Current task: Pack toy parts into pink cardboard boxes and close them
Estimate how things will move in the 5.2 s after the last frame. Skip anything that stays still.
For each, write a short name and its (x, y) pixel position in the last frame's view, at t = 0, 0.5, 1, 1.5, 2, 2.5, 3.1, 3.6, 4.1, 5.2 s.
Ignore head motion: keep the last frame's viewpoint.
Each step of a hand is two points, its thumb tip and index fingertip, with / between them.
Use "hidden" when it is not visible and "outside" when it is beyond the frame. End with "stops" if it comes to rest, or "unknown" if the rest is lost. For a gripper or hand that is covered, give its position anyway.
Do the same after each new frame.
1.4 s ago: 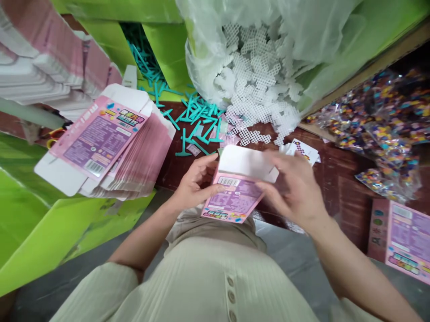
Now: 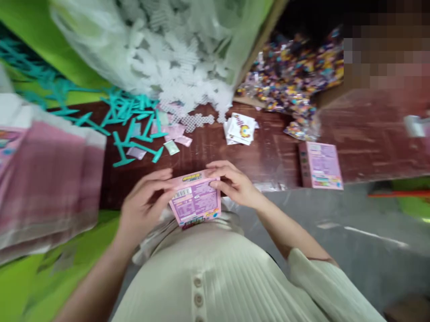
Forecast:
pink cardboard toy box: (196, 199) (338, 165) (335, 167) stops
pink cardboard toy box: (8, 148) (8, 148) (158, 163) (176, 179) (175, 186) (182, 186) (191, 188) (167, 191) (168, 184) (177, 192)
small greenish packet: hidden hidden hidden hidden hidden (168, 146) (168, 146) (172, 150) hidden (265, 115)
right hand: (220, 180)/(215, 176) (350, 134)/(346, 143) (187, 168)/(174, 147) (187, 169)/(183, 149) (194, 177)/(180, 164) (193, 160)/(186, 142) (198, 160)/(199, 159) (175, 151)/(168, 145) (174, 147)/(170, 149) (247, 123)/(254, 115)

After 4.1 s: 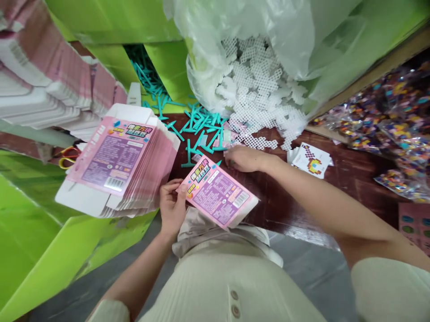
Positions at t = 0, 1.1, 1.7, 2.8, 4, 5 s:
pink cardboard toy box: (218, 194) (213, 203) (226, 199) (234, 195) (221, 192) (224, 194)
teal T-shaped tool: hidden (346, 140) (370, 133) (385, 125) hidden hidden
small greenish packet: hidden (352, 152) (378, 145) (382, 144) hidden hidden
pixel pattern card: (312, 162) (318, 160) (328, 151) (329, 148) hidden hidden
white plastic grid piece: hidden (265, 144) (265, 144) (265, 144) (261, 141) (397, 133)
bag of colorful beads: hidden hidden hidden hidden outside (414, 182)
left hand: (186, 187)/(180, 186) (241, 186)/(230, 176) (236, 182)/(232, 176) (233, 184)/(228, 177) (221, 185)/(216, 179) (226, 190)/(219, 179)
right hand: (231, 161)/(227, 162) (322, 156)/(331, 147) (345, 143)/(353, 147) (345, 142)/(351, 141) (263, 147)/(263, 134) (411, 145)/(416, 138)

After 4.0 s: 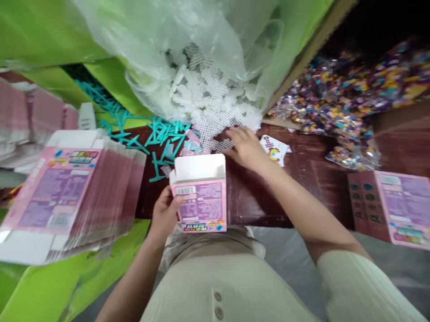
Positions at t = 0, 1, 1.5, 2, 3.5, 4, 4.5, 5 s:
pink cardboard toy box: (200, 199) (205, 203) (218, 218) (208, 214) (205, 216) (213, 210) (216, 208) (207, 205)
white plastic grid piece: (222, 144) (328, 118) hidden hidden (230, 177) (240, 169) (229, 175) hidden
bag of colorful beads: (351, 157) (343, 158) hidden hidden (209, 185) (217, 187) hidden hidden
left hand: (184, 196)/(182, 191) (186, 202)/(182, 191) (210, 215)/(206, 198) (195, 211)/(193, 195) (206, 193)/(197, 171) (206, 213)/(197, 188) (204, 206)/(198, 182) (194, 212)/(180, 189)
right hand: (220, 151)/(219, 138) (335, 127)/(339, 121) unknown

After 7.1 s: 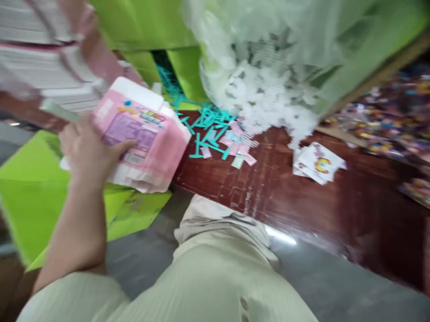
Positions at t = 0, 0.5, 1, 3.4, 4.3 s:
pink cardboard toy box: (124, 132) (238, 183) (239, 192) (230, 200) (216, 210)
pixel pattern card: (320, 162) (320, 162) (320, 162) hidden (224, 151)
left hand: (143, 143)/(114, 111) (222, 181)/(220, 162) (229, 193)/(225, 160) (224, 211)/(226, 174) (205, 208)/(203, 194)

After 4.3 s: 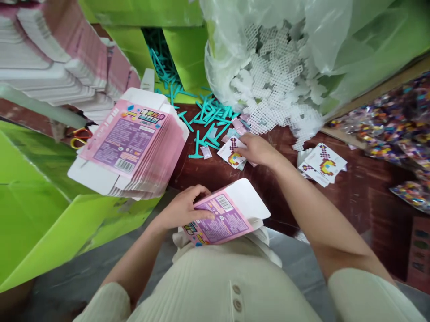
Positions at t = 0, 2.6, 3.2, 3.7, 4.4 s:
pink cardboard toy box: (223, 215) (224, 172) (228, 182) (234, 182) (256, 188)
white plastic grid piece: hidden (369, 155) (325, 208) (308, 216) (324, 189)
bag of colorful beads: hidden hidden outside (331, 217) (373, 199)
left hand: (213, 214)/(209, 198) (224, 177)/(212, 162) (226, 187)/(214, 170) (233, 186)/(221, 169) (247, 200)/(237, 179)
right hand: (235, 149)/(238, 150) outside/(424, 145) outside (320, 212)/(318, 189) (361, 206)/(374, 193)

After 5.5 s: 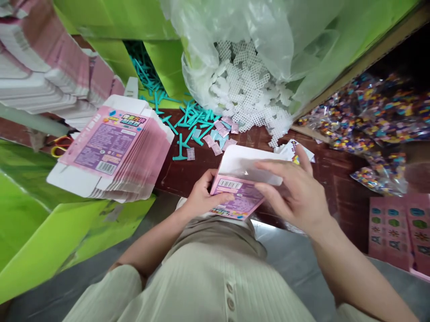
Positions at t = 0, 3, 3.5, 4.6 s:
pink cardboard toy box: (102, 146) (196, 161) (227, 183) (235, 196)
left hand: (234, 197)/(224, 179) (164, 171)/(147, 139) (219, 182)/(216, 172) (228, 170)/(223, 171)
right hand: (247, 189)/(242, 171) (262, 183)/(273, 161) (242, 177)/(252, 156) (252, 175)/(252, 175)

